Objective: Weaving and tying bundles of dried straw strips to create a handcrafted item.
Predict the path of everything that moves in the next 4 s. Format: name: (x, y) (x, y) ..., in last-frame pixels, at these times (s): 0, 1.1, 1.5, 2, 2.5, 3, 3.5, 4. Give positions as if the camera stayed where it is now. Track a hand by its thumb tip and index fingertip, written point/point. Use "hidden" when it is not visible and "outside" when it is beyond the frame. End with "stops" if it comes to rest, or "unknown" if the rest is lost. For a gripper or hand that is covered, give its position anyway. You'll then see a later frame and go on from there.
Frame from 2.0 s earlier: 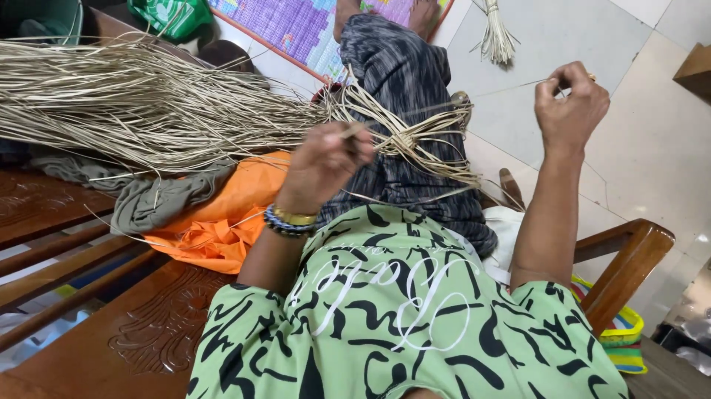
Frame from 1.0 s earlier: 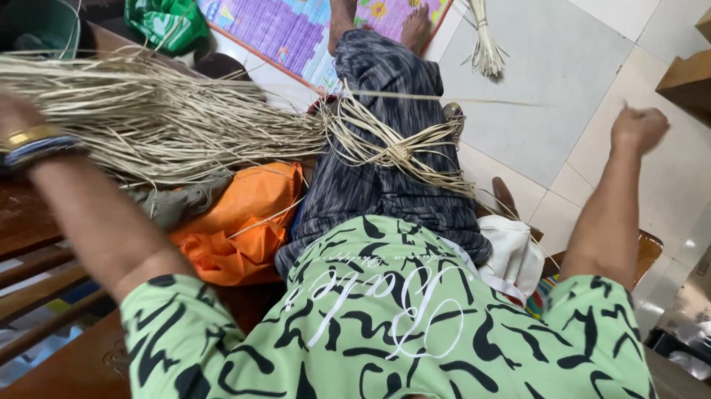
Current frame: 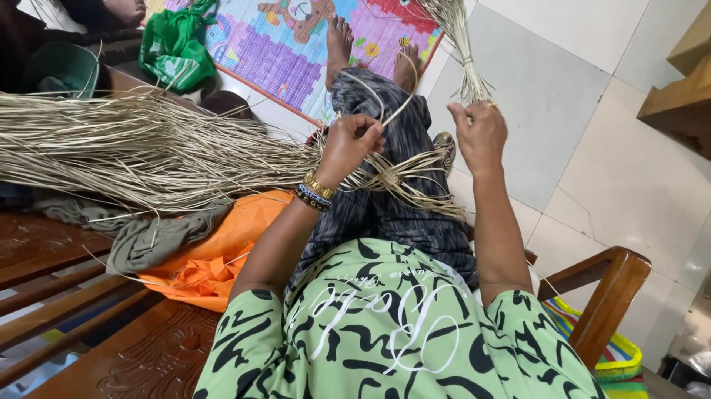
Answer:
single long straw strip: (398, 110) hidden hidden hidden (402, 100) (389, 120) (447, 152) (419, 154)
left hand: (380, 127)/(384, 129) (248, 115)/(249, 124) (245, 97)/(240, 91) (153, 52)/(162, 57) (380, 133)/(385, 129) (288, 128)/(288, 128) (227, 68)/(208, 48) (380, 174)/(379, 170)
right hand: (454, 100)/(462, 122) (561, 130)/(531, 138) (480, 104)/(469, 105) (437, 130)/(428, 136) (393, 119)/(390, 121) (529, 99)/(516, 109) (527, 126)/(531, 121) (383, 167)/(388, 162)

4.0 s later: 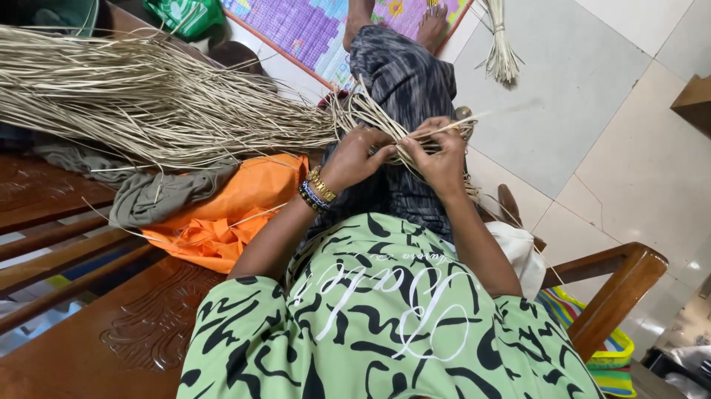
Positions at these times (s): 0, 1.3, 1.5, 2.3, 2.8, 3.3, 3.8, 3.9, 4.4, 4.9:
straw bundle bound at the middle: (402, 145) (402, 147) (405, 148) (402, 147) (401, 137) (412, 142) (407, 143) (408, 144) (421, 150) (423, 147)
single long straw strip: (442, 129) (451, 132) (459, 128) (429, 153) (410, 169) (409, 163) (404, 161) (400, 163) (388, 175) (385, 176)
right hand: (402, 140)/(408, 135) (402, 141)/(407, 139) (456, 119)/(466, 125) (404, 151)/(411, 146) (397, 143)/(397, 138) (405, 151)/(401, 150) (400, 148)/(411, 142) (397, 153)/(410, 154) (494, 139)/(490, 136) (455, 138)/(461, 134)

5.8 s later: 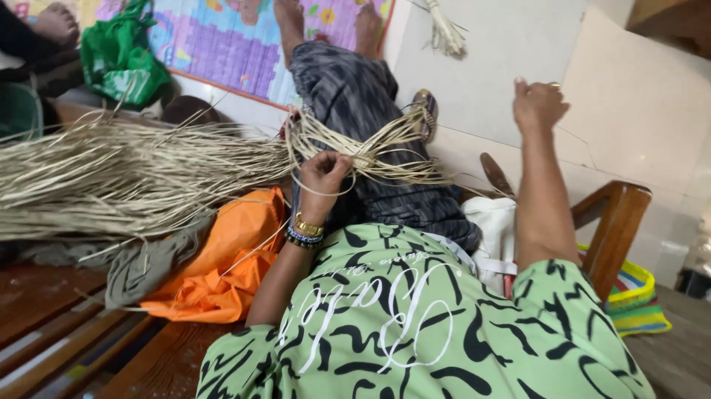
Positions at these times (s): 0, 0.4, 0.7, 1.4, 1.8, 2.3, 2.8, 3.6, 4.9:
straw bundle bound at the middle: (362, 158) (355, 155) (357, 159) (360, 159) (362, 160) (355, 146) stops
single long straw strip: (342, 191) (331, 190) (422, 131) hidden hidden hidden hidden hidden hidden
left hand: (351, 156)/(350, 160) (350, 155)/(349, 160) (346, 154)/(347, 163) (349, 159)/(346, 168) (356, 171)/(352, 172) (350, 152)/(350, 156) (362, 143)/(356, 141) (347, 143)/(349, 142) (275, 156)/(271, 161)
right hand: (521, 78)/(528, 94) (350, 184)/(352, 179) (487, 88)/(511, 77) (296, 67)/(254, 25) (367, 157)/(371, 148) (364, 169)/(361, 160) (364, 134)/(352, 129) (359, 147)/(355, 143) (360, 149)/(362, 143)

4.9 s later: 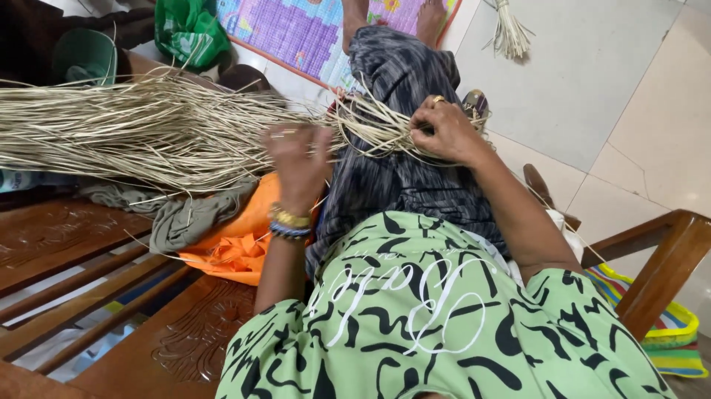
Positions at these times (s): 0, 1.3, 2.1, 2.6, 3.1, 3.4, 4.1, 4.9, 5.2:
left hand: (331, 130)/(326, 134) (404, 141)/(401, 147) (401, 140)/(408, 139) (402, 138)/(406, 142) (407, 138)/(408, 139) (401, 142)/(403, 144) stops
right hand: (411, 136)/(415, 131) (412, 137)/(416, 133) (409, 153)/(416, 151) (418, 159)/(421, 157) (425, 153)/(426, 148) (422, 156)/(420, 145) (422, 153)/(427, 147) (407, 133)/(396, 132) (394, 148)/(384, 127)

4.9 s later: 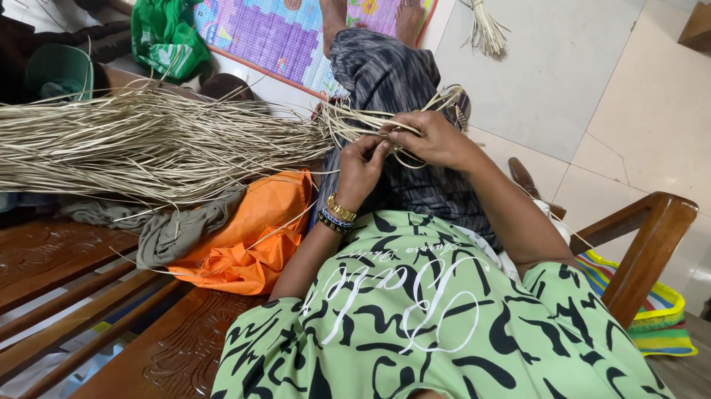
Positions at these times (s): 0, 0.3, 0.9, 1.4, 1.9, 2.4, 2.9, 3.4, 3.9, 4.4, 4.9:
right hand: (392, 131)/(381, 131) (380, 147)/(369, 127) (393, 161)/(396, 154) (411, 158)/(412, 156) (414, 155)/(417, 148) (402, 157)/(406, 155) (400, 142)/(388, 137) (392, 144)/(395, 142) (399, 153)/(407, 149) (400, 166)/(423, 167) (412, 156)/(426, 155)

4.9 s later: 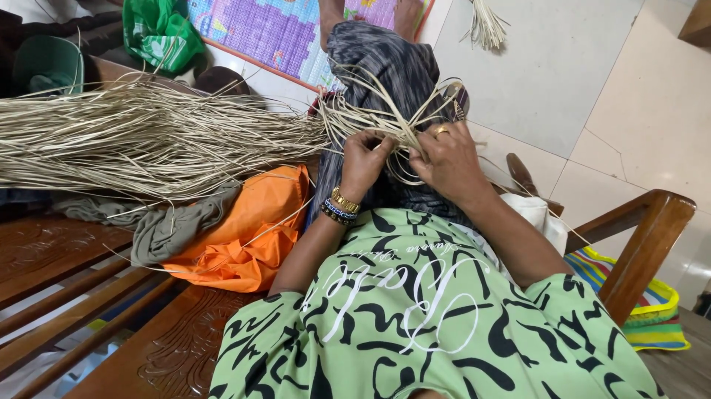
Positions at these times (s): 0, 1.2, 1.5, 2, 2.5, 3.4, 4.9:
right hand: (411, 154)/(425, 153) (407, 172)/(412, 169) (400, 135)/(393, 136) (393, 139)/(410, 136) (391, 146)/(400, 136) (409, 160)/(424, 157) (395, 151)/(381, 138)

